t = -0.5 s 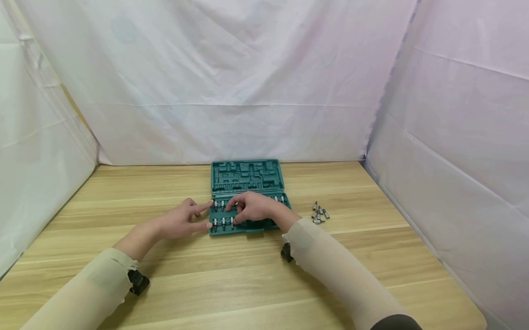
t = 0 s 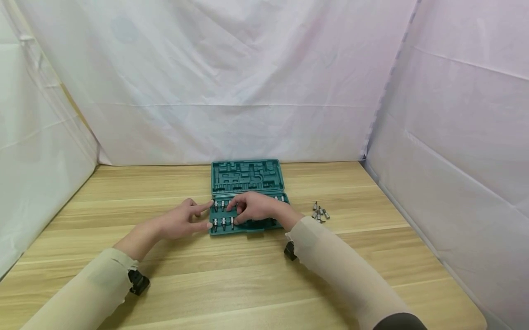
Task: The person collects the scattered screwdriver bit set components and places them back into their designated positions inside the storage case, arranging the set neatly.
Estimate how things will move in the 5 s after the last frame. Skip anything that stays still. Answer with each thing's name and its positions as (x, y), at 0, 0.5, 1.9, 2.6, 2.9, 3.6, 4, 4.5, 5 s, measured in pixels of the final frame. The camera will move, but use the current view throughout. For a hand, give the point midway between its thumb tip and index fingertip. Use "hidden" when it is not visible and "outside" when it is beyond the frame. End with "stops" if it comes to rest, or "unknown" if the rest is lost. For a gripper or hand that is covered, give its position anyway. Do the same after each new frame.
silver screwdriver bit socket: (325, 213) hidden (326, 214) (332, 215) (331, 213) (314, 195) (297, 195) (271, 200) (251, 204)
right hand: (230, 218) (250, 204) (330, 215) (334, 217) (335, 215) (315, 197) (298, 198) (270, 202) (251, 206)

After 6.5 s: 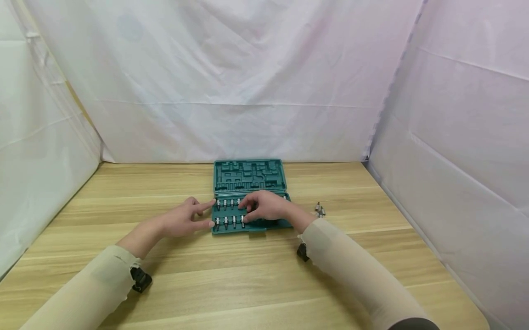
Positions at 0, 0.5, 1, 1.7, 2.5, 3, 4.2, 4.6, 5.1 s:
right hand: (240, 216) (240, 217) (240, 216) (239, 219) (247, 213) (285, 197) (327, 215) (331, 215) (327, 206)

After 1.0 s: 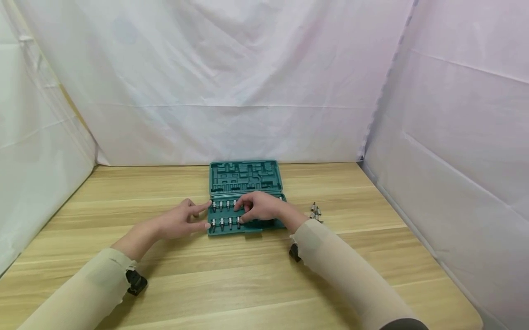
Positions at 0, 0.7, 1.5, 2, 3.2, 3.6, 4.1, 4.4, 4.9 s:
silver screwdriver bit socket: (317, 213) (317, 213) (317, 213) hidden (319, 213) (324, 213) (321, 205) (310, 200) (292, 200)
right hand: (236, 217) (235, 220) (243, 214) (281, 197) (323, 214) (327, 214) (323, 206) (312, 200) (293, 200)

